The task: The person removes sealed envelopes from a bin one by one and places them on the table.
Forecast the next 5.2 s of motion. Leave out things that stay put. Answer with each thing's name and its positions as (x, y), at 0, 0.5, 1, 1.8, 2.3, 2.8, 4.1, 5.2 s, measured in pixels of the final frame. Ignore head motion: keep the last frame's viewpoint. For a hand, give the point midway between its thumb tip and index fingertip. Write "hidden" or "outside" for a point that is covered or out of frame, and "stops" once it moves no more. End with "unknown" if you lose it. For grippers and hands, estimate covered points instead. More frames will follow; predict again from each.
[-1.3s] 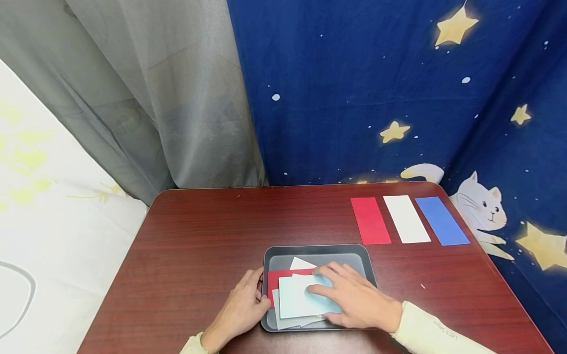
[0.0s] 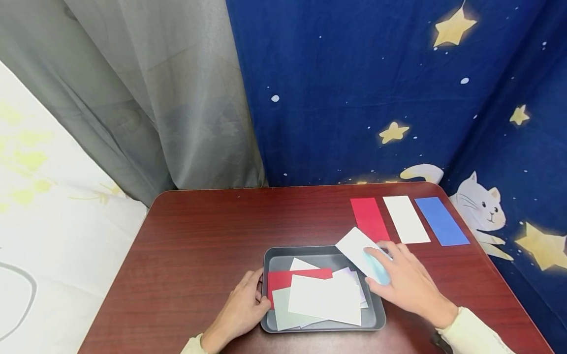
light blue envelope: (369, 258) (395, 268) (395, 285) stops
cream envelope: (325, 299) (325, 299) (325, 299) (325, 299) (325, 299) (325, 299) (324, 299) (326, 287)
right hand: (362, 267) (385, 271) (381, 283) (380, 285) (375, 271) (352, 270) (315, 303) (315, 292)

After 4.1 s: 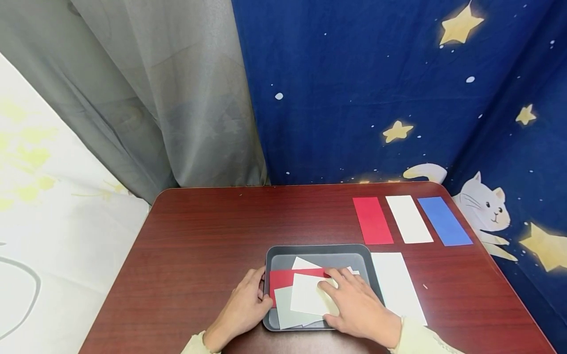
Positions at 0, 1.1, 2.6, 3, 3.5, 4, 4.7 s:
cream envelope: (327, 298) (328, 286) (405, 262) (430, 271) (443, 280) stops
right hand: (317, 302) (317, 291) (397, 267) (418, 269) (429, 273) (428, 274) (410, 268)

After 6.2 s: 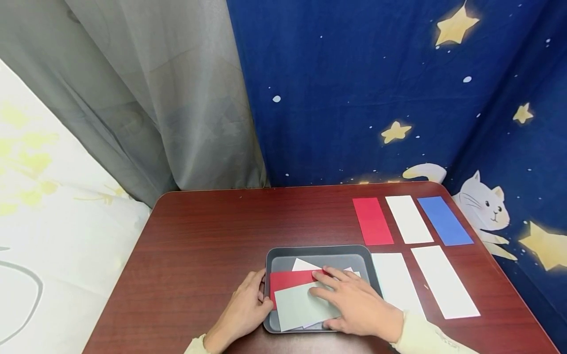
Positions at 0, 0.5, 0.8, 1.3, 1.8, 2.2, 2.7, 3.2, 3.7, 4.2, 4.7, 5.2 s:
pale green envelope: (314, 303) (314, 304) (315, 303) (317, 296) (330, 279) (346, 268) (371, 257) (404, 254) (445, 258) (474, 269) (485, 279) (484, 280)
right hand: (313, 309) (312, 310) (311, 310) (312, 305) (325, 287) (344, 277) (369, 267) (401, 264) (435, 265) (467, 275) (477, 286) (475, 287)

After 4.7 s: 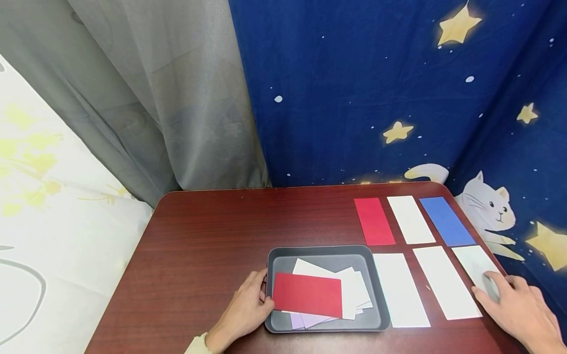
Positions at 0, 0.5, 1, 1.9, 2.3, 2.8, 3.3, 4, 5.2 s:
red envelope: (307, 295) (307, 295) (307, 295) (307, 295) (307, 295) (307, 295) (308, 294) (308, 294) (310, 275)
left hand: (264, 285) (263, 286) (264, 285) (263, 285) (264, 275) (282, 264) (302, 295) (303, 297) (301, 281)
right hand: (481, 287) (479, 288) (442, 271) (359, 282) stops

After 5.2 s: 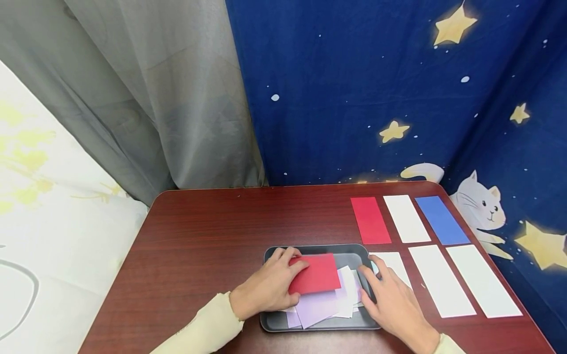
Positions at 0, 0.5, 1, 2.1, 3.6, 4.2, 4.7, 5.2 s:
red envelope: (307, 274) (295, 255) (278, 238) (247, 234) stops
left hand: (298, 280) (288, 260) (272, 241) (244, 232) (266, 239) (301, 274) (316, 300) (313, 301)

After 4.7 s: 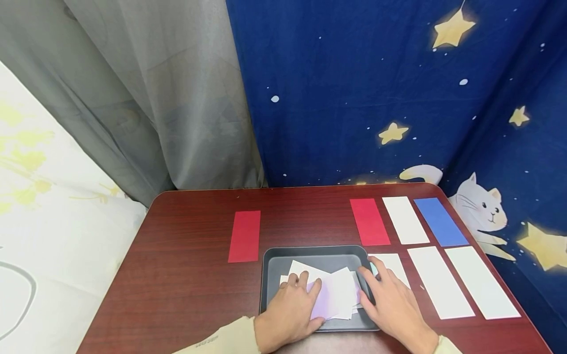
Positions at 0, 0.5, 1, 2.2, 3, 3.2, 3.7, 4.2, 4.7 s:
lavender envelope: (324, 299) (323, 298) (321, 292) (294, 251) (242, 226) (229, 226) (210, 233) stops
left hand: (316, 301) (313, 303) (311, 296) (282, 258) (233, 233) (221, 234) (204, 238) (205, 238) (233, 232)

